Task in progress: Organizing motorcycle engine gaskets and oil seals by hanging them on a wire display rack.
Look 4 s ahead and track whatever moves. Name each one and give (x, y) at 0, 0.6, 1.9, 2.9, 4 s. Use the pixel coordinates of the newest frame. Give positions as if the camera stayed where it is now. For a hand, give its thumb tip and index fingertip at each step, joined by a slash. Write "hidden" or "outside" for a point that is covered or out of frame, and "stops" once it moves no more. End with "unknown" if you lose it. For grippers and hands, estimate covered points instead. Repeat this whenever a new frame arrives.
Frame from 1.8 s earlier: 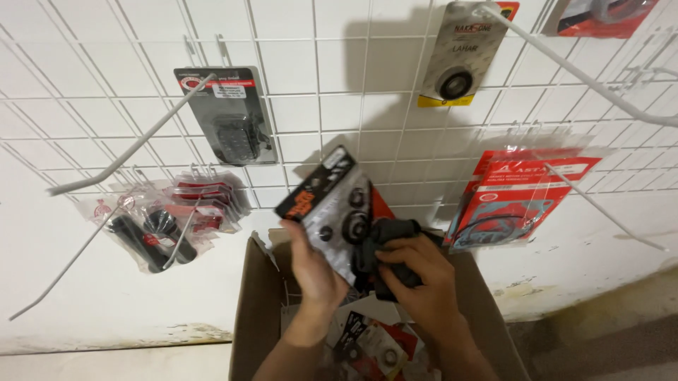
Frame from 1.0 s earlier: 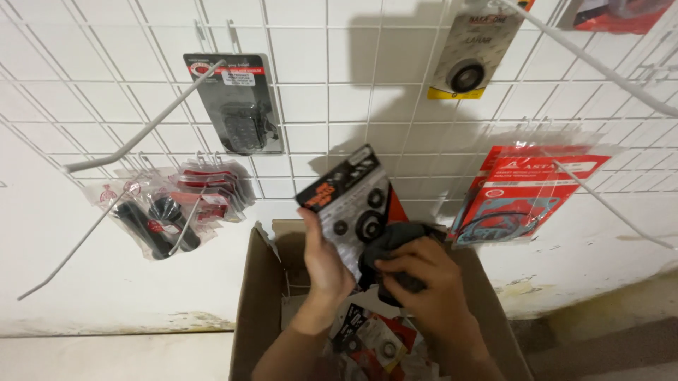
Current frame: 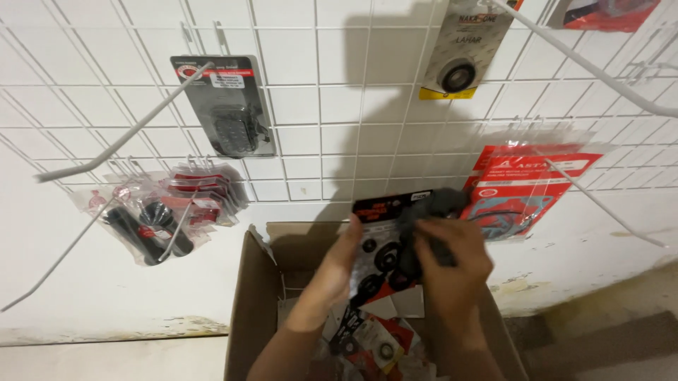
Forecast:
black and orange CKDPASS oil seal pack: (383, 247) (380, 252) (387, 267) (382, 257) (356, 230)
dark gray and yellow cloth: (429, 228) (425, 224) (416, 229) (418, 225) (361, 351)
left hand: (350, 223)/(361, 214) (365, 223)/(397, 201) (374, 231)/(399, 251) (372, 224)/(396, 201) (324, 202)/(340, 204)
right hand: (418, 240)/(422, 226) (414, 239)/(419, 225) (398, 249)/(400, 234) (408, 253)/(404, 243) (369, 318)/(362, 299)

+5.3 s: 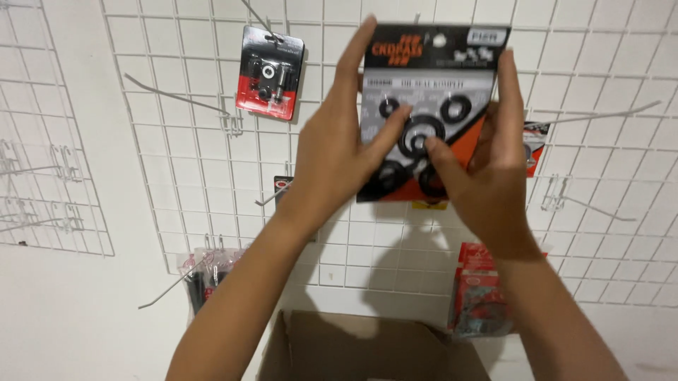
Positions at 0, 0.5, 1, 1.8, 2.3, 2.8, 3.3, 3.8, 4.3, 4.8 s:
black and orange CKDPASS oil seal pack: (426, 114) (419, 81) (422, 73) (409, 74) (399, 77) (397, 78) (398, 77) (384, 137) stops
dark gray and yellow cloth: (370, 283) (370, 283) (370, 283) (370, 283) (370, 283) (370, 283) (370, 283) (370, 283) (372, 368) outside
small blister pack of springs: (383, 270) (383, 270) (383, 270) (383, 270) (383, 270) (383, 270) (383, 270) (383, 270) (397, 330) (402, 355)
left hand: (405, 110)/(363, 24) (399, 73)/outside (406, 64)/outside (391, 75)/(362, 17) (363, 84)/(361, 28) (362, 87)/(366, 36) (359, 91)/(364, 35) (373, 129)/(382, 95) (388, 260)/(383, 264) (395, 354)/(390, 341)
right hand: (433, 139)/(503, 56) (431, 110)/(502, 12) (435, 103)/(504, 4) (422, 87)/(470, 19) (409, 94)/(447, 38) (408, 94)/(438, 44) (415, 92)/(437, 42) (405, 138)/(416, 110) (358, 359)/(351, 325) outside

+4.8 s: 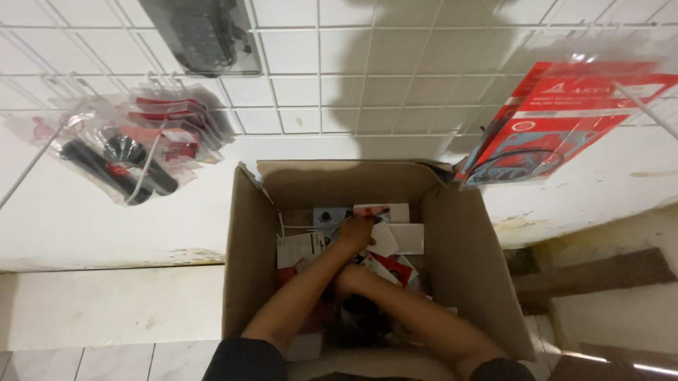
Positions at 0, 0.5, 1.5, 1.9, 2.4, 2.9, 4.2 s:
dark gray and yellow cloth: (360, 311) (346, 258) (442, 182) (380, 161) (423, 160) (393, 167) (418, 155)
small blister pack of springs: (381, 237) (392, 239) (378, 175) (381, 172) (386, 190) (388, 206) (388, 201)
left hand: (374, 241)/(369, 227) (363, 217)/(379, 220) (372, 127)/(351, 135) (340, 118)/(381, 119) (375, 121)/(383, 140) (390, 176)/(415, 148) (356, 159)/(410, 152)
right hand: (342, 289)/(331, 273) (351, 281)/(341, 253) (442, 177)/(452, 165) (367, 188)/(364, 172) (414, 168)/(423, 150) (387, 198)/(379, 183) (409, 169)/(413, 164)

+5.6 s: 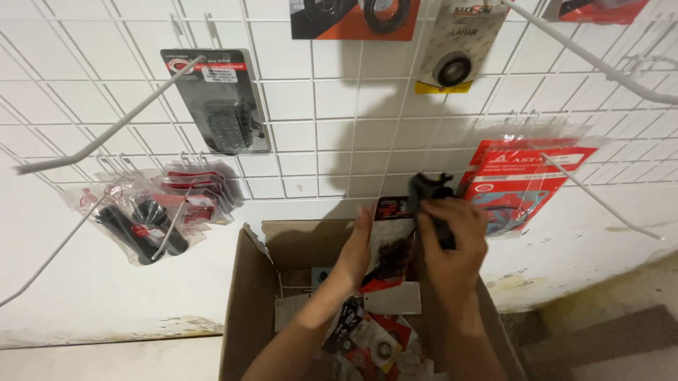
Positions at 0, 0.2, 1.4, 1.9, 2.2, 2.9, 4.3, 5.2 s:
dark gray and yellow cloth: (432, 205) (404, 219) (397, 226) (387, 232) (358, 245) (377, 246) (406, 254) (421, 225)
small blister pack of springs: (389, 243) (383, 253) (381, 257) (377, 215) (337, 212) (360, 210) (359, 224) (384, 247)
left hand: (356, 202)/(370, 203) (381, 196)/(390, 190) (364, 211)/(395, 202) (361, 216)/(381, 185) (313, 201)/(342, 173) (355, 210)/(359, 184) (328, 194)/(368, 178) (356, 197)/(372, 215)
right hand: (420, 213)/(422, 209) (392, 226)/(392, 221) (389, 243)/(390, 223) (375, 255)/(374, 234) (356, 273)/(353, 257) (370, 266)/(364, 249) (400, 253)/(396, 241) (425, 235)/(413, 239)

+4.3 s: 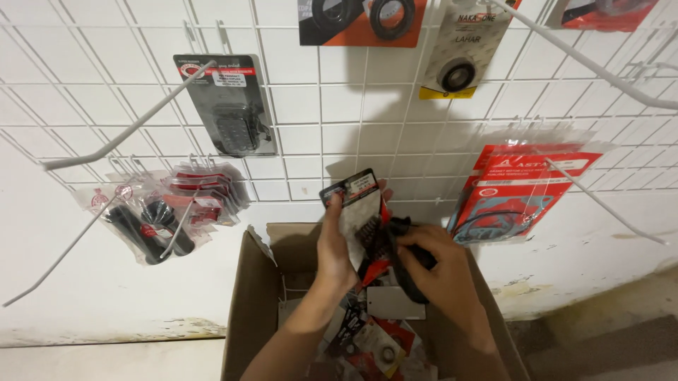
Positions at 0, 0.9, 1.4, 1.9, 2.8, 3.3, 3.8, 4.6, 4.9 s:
dark gray and yellow cloth: (409, 257) (424, 229) (413, 231) (414, 242) (427, 243) (410, 250) (407, 252) (421, 249) (419, 249)
small blister pack of springs: (363, 226) (388, 250) (389, 259) (391, 259) (403, 271) (393, 268) stops
left hand: (333, 196)/(373, 182) (361, 200)/(376, 218) (387, 195)/(409, 213) (382, 223)/(401, 215) (399, 231)/(414, 228) (380, 227)/(391, 220) (380, 224)/(387, 218) (392, 231)/(404, 244) (394, 230)/(404, 230)
right hand: (403, 256)/(399, 244) (428, 239)/(416, 242) (404, 237)/(402, 227) (406, 256)/(407, 240) (429, 238)/(433, 226) (413, 264)/(407, 254) (408, 260)/(403, 249) (421, 244)/(426, 233) (419, 245)/(422, 233)

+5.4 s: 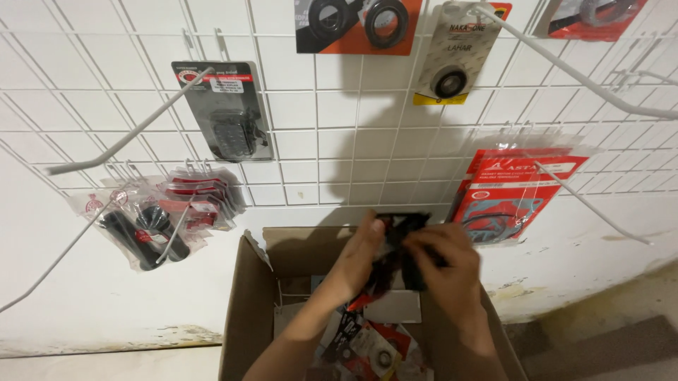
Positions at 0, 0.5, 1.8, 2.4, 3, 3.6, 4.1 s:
dark gray and yellow cloth: (413, 252) (420, 256) (412, 270) (395, 277) (386, 296) (404, 286) (399, 270)
small blister pack of springs: (381, 262) (378, 263) (371, 244) (347, 234) (342, 235) (382, 242) (385, 241)
left hand: (375, 225)/(371, 211) (389, 240)/(376, 210) (353, 210)/(375, 231) (316, 211)/(351, 182) (333, 226)/(329, 201) (389, 252)/(380, 217) (366, 228)/(405, 217)
right hand: (413, 251)/(411, 240) (418, 247)/(421, 237) (400, 264)/(401, 258) (386, 278)/(388, 270) (374, 294)/(371, 284) (396, 269)/(398, 257) (393, 265)/(390, 254)

